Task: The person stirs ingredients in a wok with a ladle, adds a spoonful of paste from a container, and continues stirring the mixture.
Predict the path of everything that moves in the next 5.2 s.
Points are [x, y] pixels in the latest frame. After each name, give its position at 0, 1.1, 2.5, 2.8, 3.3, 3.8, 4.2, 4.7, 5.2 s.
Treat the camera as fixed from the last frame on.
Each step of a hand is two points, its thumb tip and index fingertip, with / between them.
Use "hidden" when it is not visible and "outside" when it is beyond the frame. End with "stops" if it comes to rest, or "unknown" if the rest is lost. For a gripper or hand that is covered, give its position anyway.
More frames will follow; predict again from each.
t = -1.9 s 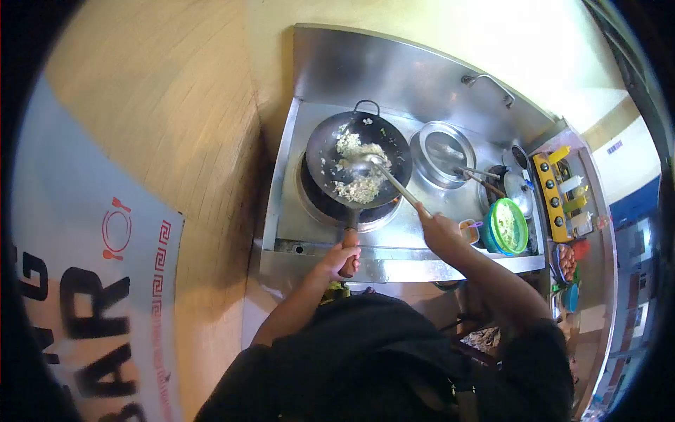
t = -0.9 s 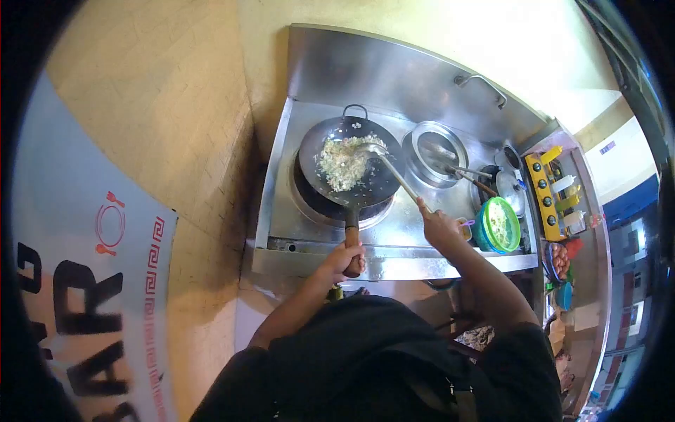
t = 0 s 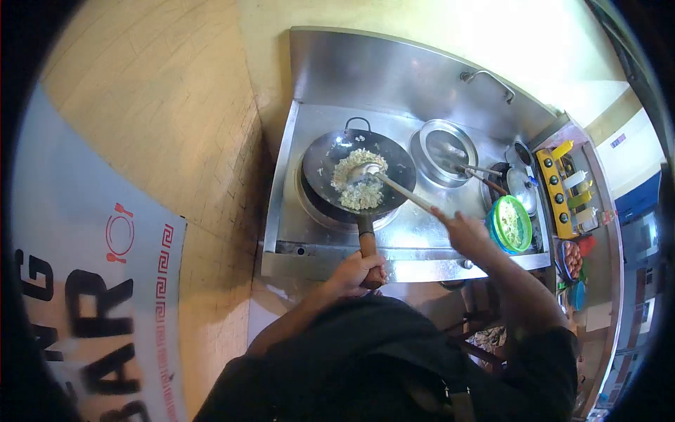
long metal ladle: [416, 199] [411, 171] [416, 206] [447, 192] [404, 196] [394, 206] [391, 193] [399, 203] [384, 185]
left hand: [382, 256]/[378, 257] [366, 255]/[364, 247] [381, 256]/[378, 259] [380, 252]/[375, 252] [369, 254]/[364, 248] [366, 253]/[362, 247] stops
right hand: [455, 231]/[437, 209] [434, 210]/[426, 185] [446, 242]/[436, 217] [479, 217]/[466, 193] [425, 216]/[425, 203] [410, 219]/[406, 211] [402, 202]/[399, 207] [417, 211]/[415, 215] [407, 214]/[405, 193]

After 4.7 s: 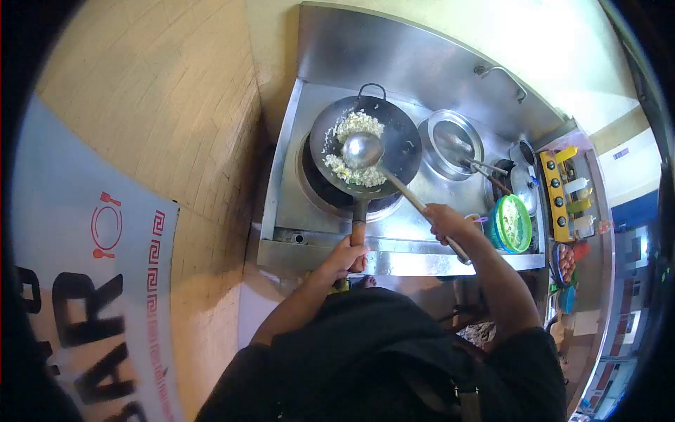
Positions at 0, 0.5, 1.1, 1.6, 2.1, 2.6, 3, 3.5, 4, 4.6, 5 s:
black wok with wooden handle: [366, 149] [368, 149] [371, 160] [376, 157] [377, 160] [377, 151] [401, 164] [382, 157] [370, 153] [370, 153] [373, 159]
long metal ladle: [408, 196] [394, 176] [400, 220] [384, 215] [427, 235] [402, 163] [442, 192] [442, 180] [409, 200] [395, 175] [411, 177]
left hand: [369, 245]/[365, 238] [368, 245]/[364, 238] [375, 249]/[373, 252] [384, 248]/[380, 252] [393, 249]/[389, 250] [377, 247]/[373, 241] [422, 245]/[420, 249] [396, 241]/[393, 244] [380, 240]/[376, 243] [379, 239]/[374, 241] [394, 239]/[391, 241]
right hand: [427, 207]/[423, 210] [416, 209]/[415, 187] [424, 254]/[423, 228] [402, 248]/[398, 218] [449, 265]/[441, 236] [421, 204]/[417, 179] [473, 220]/[459, 199] [478, 205]/[464, 186] [425, 222]/[424, 202] [419, 212]/[417, 189] [432, 211]/[427, 183]

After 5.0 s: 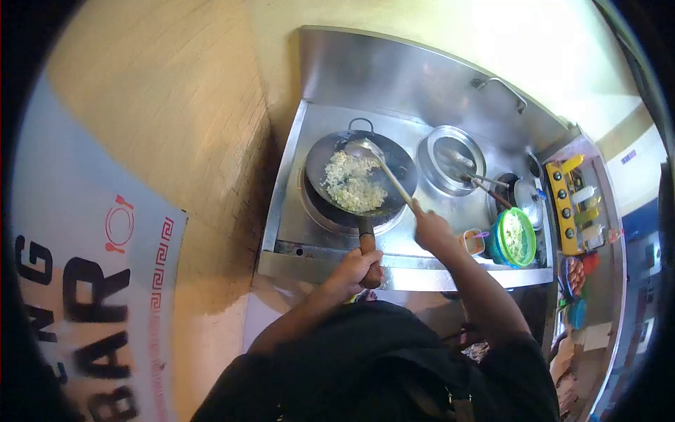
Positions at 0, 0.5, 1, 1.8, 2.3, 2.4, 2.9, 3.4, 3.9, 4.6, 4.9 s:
long metal ladle: [401, 191] [422, 220] [406, 207] [412, 226] [438, 194] [424, 189] [400, 207] [391, 203] [417, 238] [379, 198] [417, 223]
left hand: [381, 251]/[378, 252] [385, 261]/[382, 268] [372, 254]/[368, 255] [383, 260]/[379, 259] [386, 259]/[381, 256] [379, 259]/[375, 254] [376, 256]/[371, 254] [376, 257]/[372, 257] [384, 258]/[381, 259] [372, 259]/[367, 256] [395, 270]/[391, 274]
right hand: [422, 224]/[416, 197] [441, 245]/[432, 218] [425, 245]/[421, 220] [439, 255]/[428, 230] [468, 218]/[454, 197] [448, 218]/[442, 195] [417, 231]/[414, 211] [416, 237]/[409, 210] [442, 263]/[433, 235] [401, 227]/[394, 199] [442, 254]/[431, 224]

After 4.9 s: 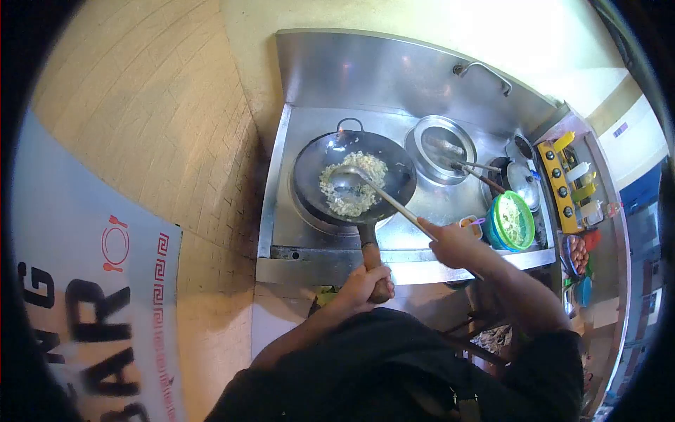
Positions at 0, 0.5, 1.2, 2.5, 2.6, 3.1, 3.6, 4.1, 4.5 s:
black wok with wooden handle: [355, 177] [349, 165] [353, 190] [345, 174] [344, 171] [344, 164] [347, 164] [346, 168] [343, 164]
long metal ladle: [407, 215] [392, 193] [418, 224] [426, 191] [435, 189] [402, 178] [390, 184] [434, 199] [395, 197]
left hand: [387, 264]/[384, 269] [373, 257]/[369, 255] [363, 279]/[362, 286] [354, 255]/[354, 255] [357, 258]/[357, 254] [356, 263]/[354, 253] [360, 251]/[363, 250] [368, 252]/[367, 253] [353, 285]/[361, 286]
right hand: [435, 245]/[422, 215] [415, 229]/[406, 202] [457, 255]/[432, 229] [467, 216]/[449, 194] [478, 217]/[459, 194] [415, 206]/[413, 189] [421, 211]/[407, 189] [464, 219]/[447, 198] [409, 215]/[409, 199]

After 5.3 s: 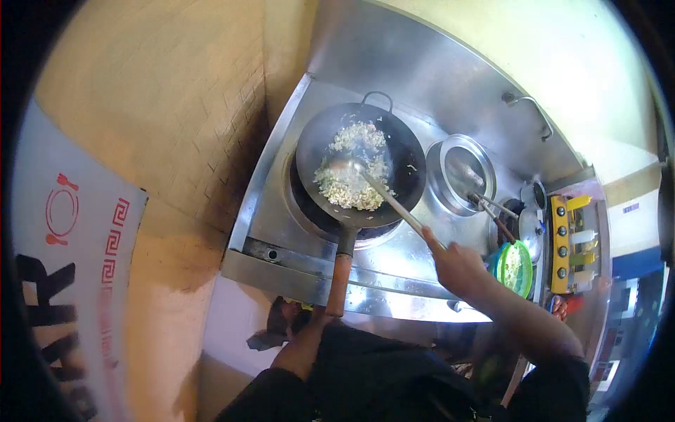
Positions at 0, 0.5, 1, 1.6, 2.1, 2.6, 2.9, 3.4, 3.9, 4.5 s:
long metal ladle: [406, 216] [399, 257] [415, 277] [396, 236] [385, 256] stops
clear plastic container of orange paste: [466, 270] [466, 270] [466, 270] [466, 270] [466, 270] [467, 272] [480, 287] [467, 316] [455, 294] [336, 262]
small purple plastic spoon: [481, 267] [481, 267] [481, 267] [481, 267] [481, 267] [481, 267] [471, 283] [453, 316] [414, 288] [431, 171]
left hand: [343, 303]/[341, 299] [363, 290]/[365, 294] [372, 288]/[367, 292] [369, 288]/[364, 293] [457, 287]/[450, 280] [460, 271]/[455, 274] [471, 288]/[465, 291] [448, 330]/[440, 336] [438, 312]/[429, 320] [328, 280]/[324, 286]
right hand: [440, 253]/[432, 222] [419, 297]/[420, 259] [435, 324]/[435, 287] [401, 288]/[410, 257] [485, 301]/[489, 293] [492, 308]/[492, 300] [490, 288]/[494, 276] [482, 336]/[487, 335] [447, 307]/[452, 308] [460, 186]/[463, 184]

